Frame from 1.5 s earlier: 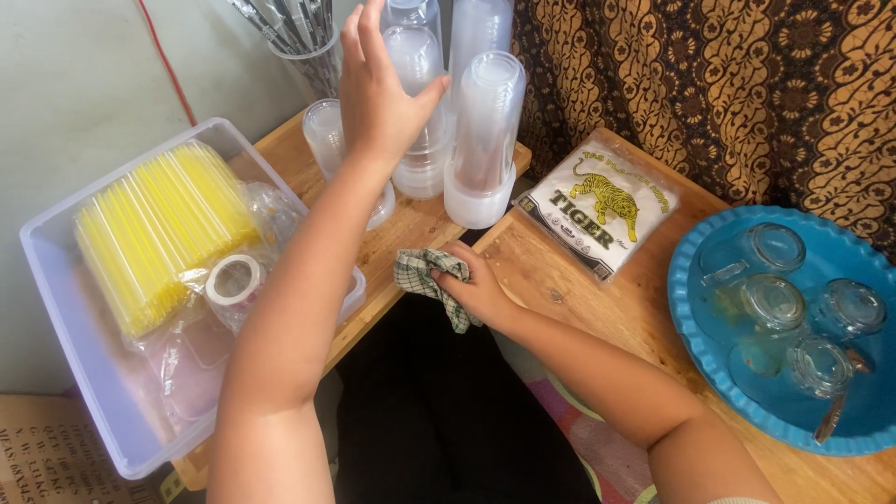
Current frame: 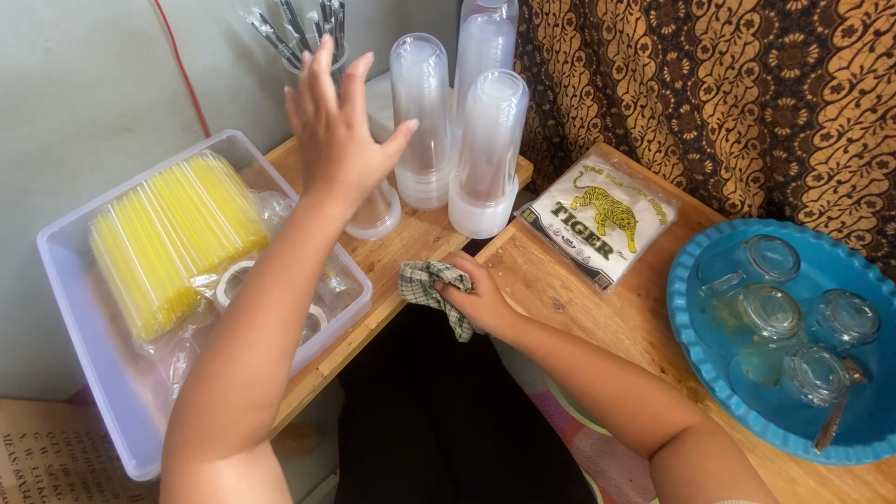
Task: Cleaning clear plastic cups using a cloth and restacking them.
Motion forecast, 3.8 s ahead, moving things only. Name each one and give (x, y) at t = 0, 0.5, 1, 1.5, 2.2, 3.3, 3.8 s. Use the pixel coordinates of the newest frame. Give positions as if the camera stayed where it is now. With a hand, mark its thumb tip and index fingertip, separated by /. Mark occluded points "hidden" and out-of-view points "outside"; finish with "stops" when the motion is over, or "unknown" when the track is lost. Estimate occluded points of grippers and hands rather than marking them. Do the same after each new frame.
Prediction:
checkered cloth: (435, 290) (430, 297) (438, 292) (445, 298) (450, 330) (441, 339) (441, 322)
short stack of clear plastic cups: (368, 193) (344, 174) (310, 179) (320, 194) (389, 222) (363, 237) (278, 187)
single clear plastic cup: hidden hidden hidden hidden hidden (300, 131) (273, 108)
left hand: (411, 123)/(367, 58) (380, 189)/(305, 113) (374, 180)/(279, 112) (374, 184)/(318, 121) (410, 221)/(392, 160) (318, 193)/(294, 110) (356, 173)/(274, 107)
right hand: (437, 283)/(432, 275) (430, 294)/(428, 276) (451, 284)/(426, 258) (438, 280)/(430, 256) (434, 283)/(431, 278) (439, 292)/(426, 283) (431, 274)/(418, 267)

